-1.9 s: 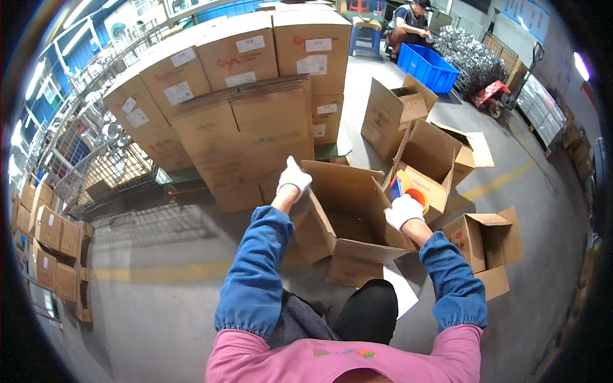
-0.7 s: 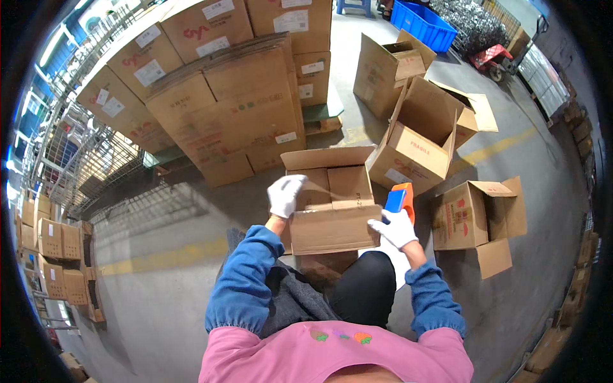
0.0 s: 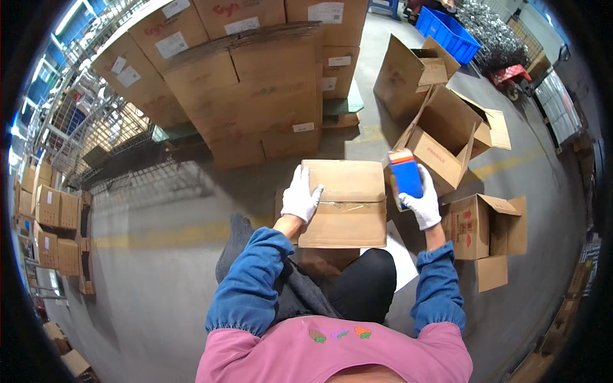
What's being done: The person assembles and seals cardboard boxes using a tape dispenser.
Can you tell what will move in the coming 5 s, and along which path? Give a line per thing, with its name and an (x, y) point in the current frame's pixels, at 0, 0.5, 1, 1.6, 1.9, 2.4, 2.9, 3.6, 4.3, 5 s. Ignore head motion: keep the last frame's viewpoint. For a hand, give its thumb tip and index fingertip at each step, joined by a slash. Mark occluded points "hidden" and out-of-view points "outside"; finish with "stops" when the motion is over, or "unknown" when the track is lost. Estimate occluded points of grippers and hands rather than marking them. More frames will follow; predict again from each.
orange and blue tape dispenser: (405, 178) (365, 190) (365, 190) (359, 193) (350, 194) (349, 196) (346, 200) (404, 206) (401, 208) (403, 219)
left hand: (320, 189)/(304, 169) (317, 177)/(310, 171) (332, 167)/(349, 179) (269, 170)/(273, 173) (270, 185)/(274, 189) (308, 201)/(280, 211) (318, 180)/(295, 189) (315, 183)/(305, 191) (308, 181)/(293, 183) (396, 225)/(386, 216)
right hand: (400, 196)/(416, 167) (371, 195)/(370, 188) (372, 198)/(372, 193) (367, 199)/(371, 194) (355, 200)/(363, 197) (353, 201)/(361, 198) (347, 207)/(359, 200) (407, 209)/(417, 207) (401, 210)/(410, 207) (379, 225)/(380, 223)

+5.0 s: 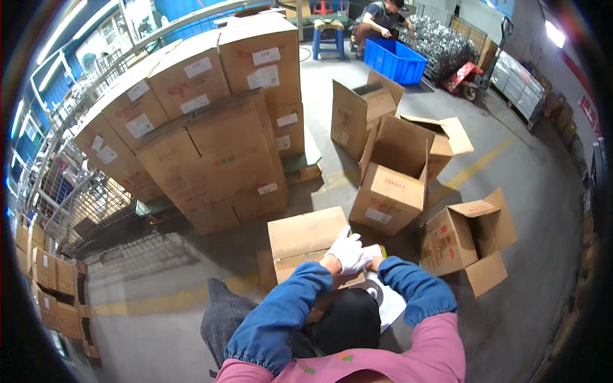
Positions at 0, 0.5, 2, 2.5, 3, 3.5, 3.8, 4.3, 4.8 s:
orange and blue tape dispenser: (380, 253) (350, 216) (378, 254) (405, 279) (400, 284) (402, 302) (409, 305) (404, 295) (398, 282)
brown cardboard box: (311, 249) (310, 254) (298, 234) (344, 209) (371, 218) (401, 218) (413, 218) stops
brown cardboard box: (218, 165) (218, 165) (218, 165) (218, 165) (218, 165) (218, 165) (218, 165) (212, 176) (214, 183)
left hand: (368, 261)/(357, 256) (265, 244)/(281, 246) (258, 254)/(263, 248) (340, 249)/(343, 246) (361, 272)/(368, 262) (366, 233)/(364, 233) (319, 187)/(301, 177) (202, 153)/(190, 130) (210, 182)/(213, 179)
right hand: (357, 265)/(359, 263) (344, 225)/(355, 227) (374, 263)/(382, 261) (400, 283)/(403, 284) (394, 287)/(397, 287) (397, 305)/(398, 305) (402, 310)/(403, 311) (395, 313)/(398, 315) (393, 304)/(390, 299)

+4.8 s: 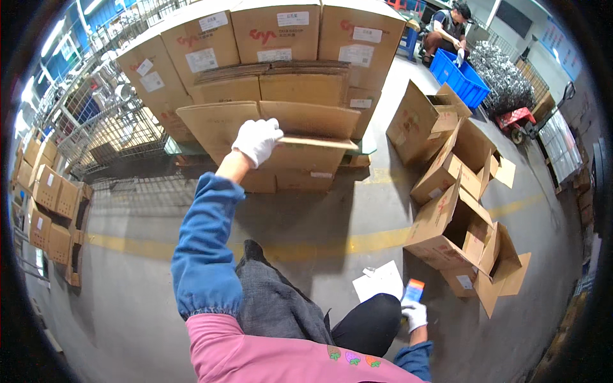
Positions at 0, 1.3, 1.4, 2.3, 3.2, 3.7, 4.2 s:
orange and blue tape dispenser: (413, 293) (443, 183) (444, 185) (430, 187) (426, 184) (410, 193) (437, 239)
brown cardboard box: (276, 142) (350, 228) (349, 235) (386, 235) (385, 233) (378, 230) (367, 226)
left hand: (272, 139)/(276, 136) (297, 298)/(305, 284) (305, 307)/(308, 288) (340, 197)/(322, 158) (336, 165)/(324, 139) (381, 230)/(382, 205) (377, 227)/(378, 209)
right hand: (401, 312)/(400, 307) (420, 211)/(442, 213) (420, 212)/(441, 217) (407, 207)/(419, 209) (408, 203)/(416, 205) (398, 220)/(396, 220) (411, 270)/(424, 246)

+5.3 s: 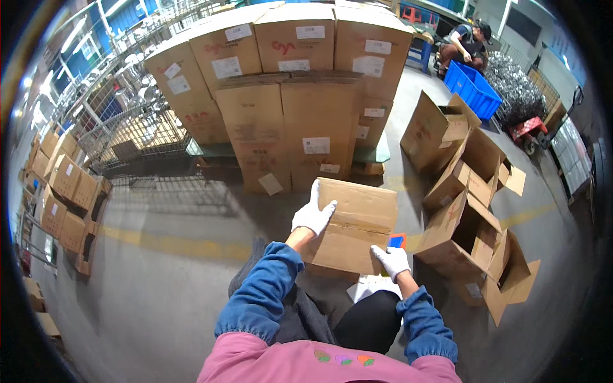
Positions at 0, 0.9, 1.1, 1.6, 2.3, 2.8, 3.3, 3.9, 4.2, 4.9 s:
orange and blue tape dispenser: (396, 244) (372, 193) (368, 189) (369, 194) (369, 195) (368, 194) (363, 197) (362, 194) (395, 194) (407, 213)
brown cardboard box: (351, 228) (353, 219) (348, 216) (352, 215) (352, 215) (347, 214) (352, 213) (358, 215) (354, 208) (353, 207)
left hand: (334, 205)/(313, 181) (341, 189)/(320, 179) (338, 185)/(319, 176) (337, 173)/(360, 185) (352, 178)/(357, 184) (288, 173)/(283, 179) (313, 197)/(310, 203) (328, 174)/(325, 193) (322, 174)/(317, 192) (319, 174)/(313, 192)
right hand: (374, 250)/(377, 255) (374, 201)/(379, 182) (372, 193)/(373, 185) (373, 198)/(375, 197) (373, 197)/(376, 194) (372, 199)/(375, 194) (366, 201)/(373, 198) (363, 198)/(372, 198) (397, 200)/(405, 196) (405, 215)/(416, 217)

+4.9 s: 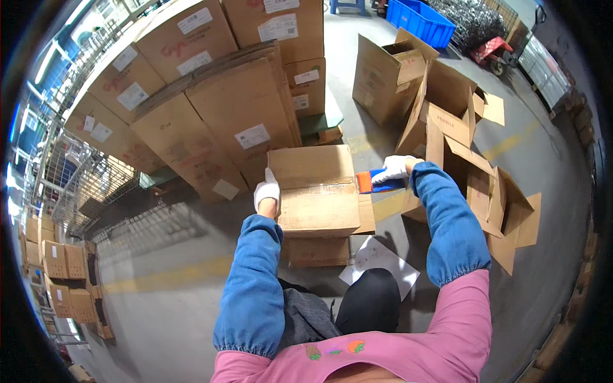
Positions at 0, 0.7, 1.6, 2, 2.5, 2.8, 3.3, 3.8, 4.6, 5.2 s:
orange and blue tape dispenser: (377, 181) (355, 188) (357, 206) (360, 163) (363, 150) (370, 166) (381, 187) (427, 180) (403, 240) (418, 285)
brown cardboard box: (315, 191) (296, 187) (318, 187) (305, 192) (297, 202) (303, 222) (299, 290) (258, 231) (363, 239) (477, 236)
left hand: (267, 168)/(270, 186) (243, 175)/(244, 192) (298, 177)/(280, 160) (357, 200)/(348, 173) (290, 176)/(264, 171) (275, 187)/(270, 195) (265, 211)/(294, 212) (255, 208)/(268, 197) (320, 229)/(319, 221) (391, 152)/(380, 145)
right hand: (375, 185)/(390, 181) (354, 190)/(363, 191) (358, 206)/(360, 204) (353, 170)/(366, 170) (351, 162)/(364, 161) (359, 172)/(372, 175) (368, 194)/(380, 196) (409, 200)/(418, 190) (395, 246)/(398, 249) (410, 285)/(415, 285)

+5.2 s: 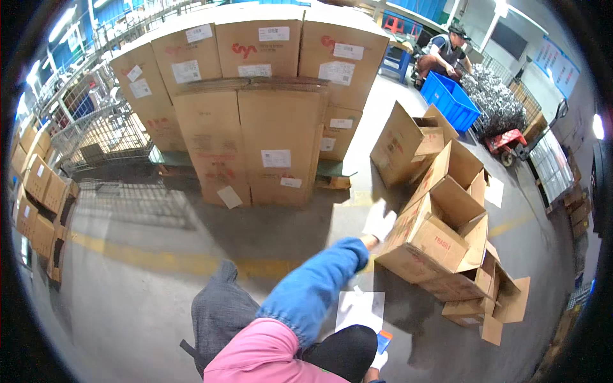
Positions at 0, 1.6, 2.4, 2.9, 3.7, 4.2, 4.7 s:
orange and blue tape dispenser: (382, 342) (412, 233) (436, 201) (416, 216) (377, 212) (412, 233) (384, 235)
brown cardboard box: (247, 144) (297, 235) (340, 221) (349, 234) (330, 230) (324, 227) (313, 232)
left hand: (396, 213)/(387, 205) (296, 241)/(298, 231) (261, 304)/(257, 290) (286, 213)/(258, 167) (335, 219)/(337, 197) (329, 224)/(334, 210) (283, 204)/(267, 185)
right hand: (374, 340)/(379, 342) (402, 259)/(394, 256) (414, 216)/(422, 220) (399, 241)/(410, 240) (342, 238)/(368, 245) (387, 265)/(392, 251) (357, 245)/(366, 258)

